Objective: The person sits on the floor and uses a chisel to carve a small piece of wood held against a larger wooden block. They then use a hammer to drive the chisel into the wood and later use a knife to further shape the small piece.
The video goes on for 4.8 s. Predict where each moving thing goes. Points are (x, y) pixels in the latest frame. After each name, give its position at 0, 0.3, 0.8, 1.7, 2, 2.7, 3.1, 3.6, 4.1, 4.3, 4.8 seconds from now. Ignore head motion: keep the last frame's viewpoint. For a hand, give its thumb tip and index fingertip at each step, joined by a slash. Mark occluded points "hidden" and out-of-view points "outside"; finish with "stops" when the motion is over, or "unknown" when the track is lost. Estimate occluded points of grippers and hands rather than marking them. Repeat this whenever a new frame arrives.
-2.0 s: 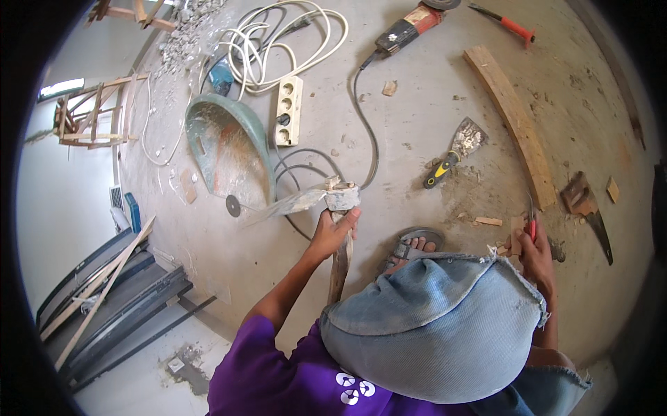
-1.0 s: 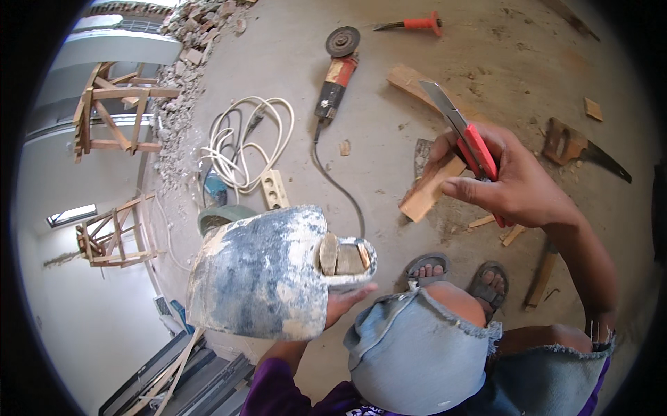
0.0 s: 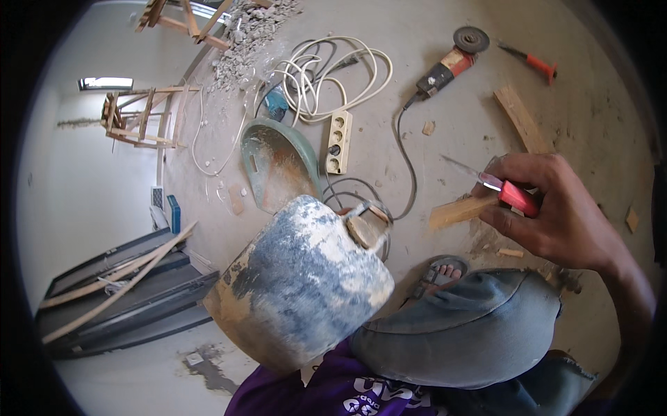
hoe with worn metal blade and wooden handle: (311, 272) (312, 280) (317, 284) (325, 281) (328, 279) (321, 257) (309, 213) (360, 179) (383, 188) (387, 192) (375, 199)
red utility knife: (505, 191) (499, 164) (352, 261) (367, 254) (366, 254) (571, 174) (583, 239) (560, 245) (564, 255) (563, 257) (554, 256)
small wooden wedge: (463, 211) (444, 181) (317, 269) (325, 259) (325, 259) (516, 173) (551, 225) (534, 237) (538, 244) (537, 248) (528, 242)
left hand: (366, 236)/(342, 200) (337, 230)/(308, 201) (330, 225)/(307, 203) (341, 226)/(324, 201) (342, 224)/(326, 202) (356, 219)/(350, 197) (358, 207)/(356, 178) (387, 205)/(379, 193) (405, 211)/(399, 208) (409, 214)/(402, 213) (400, 211)/(395, 216)
right hand: (494, 221)/(491, 199) (474, 199)/(469, 166) (361, 280)/(351, 254) (376, 272)/(373, 253) (375, 269)/(371, 251) (536, 193)/(550, 177) (569, 235)/(570, 238) (551, 236)/(546, 246) (556, 241)/(551, 249) (554, 244)/(549, 251) (547, 240)/(541, 250)

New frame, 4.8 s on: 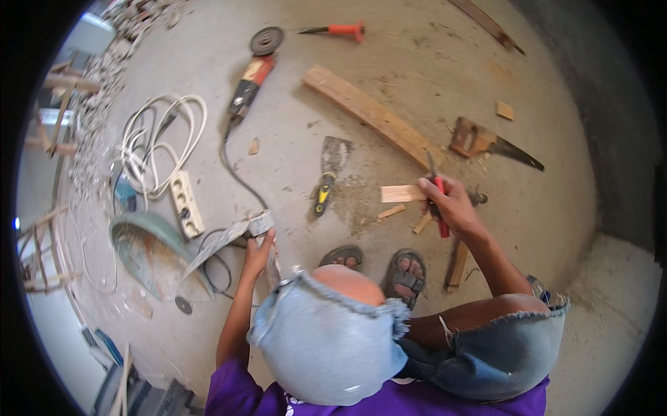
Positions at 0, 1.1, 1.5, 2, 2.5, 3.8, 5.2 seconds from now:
red utility knife: (439, 190) (409, 204) (383, 212) (391, 211) (400, 207) (438, 213) (426, 214)
small wooden wedge: (403, 193) (371, 199) (371, 199) (379, 199) (383, 206) (401, 213) (350, 185)
left hand: (274, 230)/(274, 236) (363, 184)/(373, 183) (362, 188)/(372, 186) (370, 188)/(382, 188) (376, 190)/(388, 190) (399, 221)/(399, 197) (352, 194)/(348, 177)
right hand: (423, 180)/(422, 192) (407, 198)/(394, 217) (382, 222)/(394, 214) (390, 220)/(401, 211) (405, 204)/(412, 200) (408, 228)/(405, 202) (427, 217)/(431, 212)

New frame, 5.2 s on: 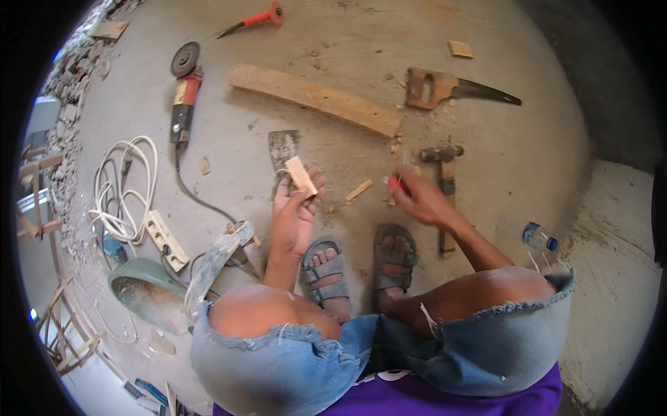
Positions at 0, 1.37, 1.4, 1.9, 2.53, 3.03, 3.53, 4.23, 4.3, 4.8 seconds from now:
red utility knife: (394, 183) (384, 178) (384, 178) (401, 174) (411, 176) (419, 168) (393, 193) (383, 191) (385, 191) (374, 186)
small wooden wedge: (301, 177) (353, 204) (352, 204) (370, 200) (384, 199) (390, 190) (348, 171) (341, 180) (343, 178) (335, 181)
left hand: (303, 187)/(299, 169) (337, 200)/(353, 201) (338, 200)/(354, 201) (357, 205)/(360, 195) (378, 191)/(383, 204) (375, 198)/(389, 205) (350, 188)/(354, 182) (346, 192)/(351, 196) (347, 192)/(351, 195) (339, 201)/(345, 200)
right hand: (396, 187)/(400, 179) (365, 188)/(365, 194) (365, 188)/(365, 194) (373, 184)/(365, 183) (393, 190)/(396, 187) (400, 181)/(396, 171) (395, 202)/(391, 187) (388, 204)/(387, 187) stops

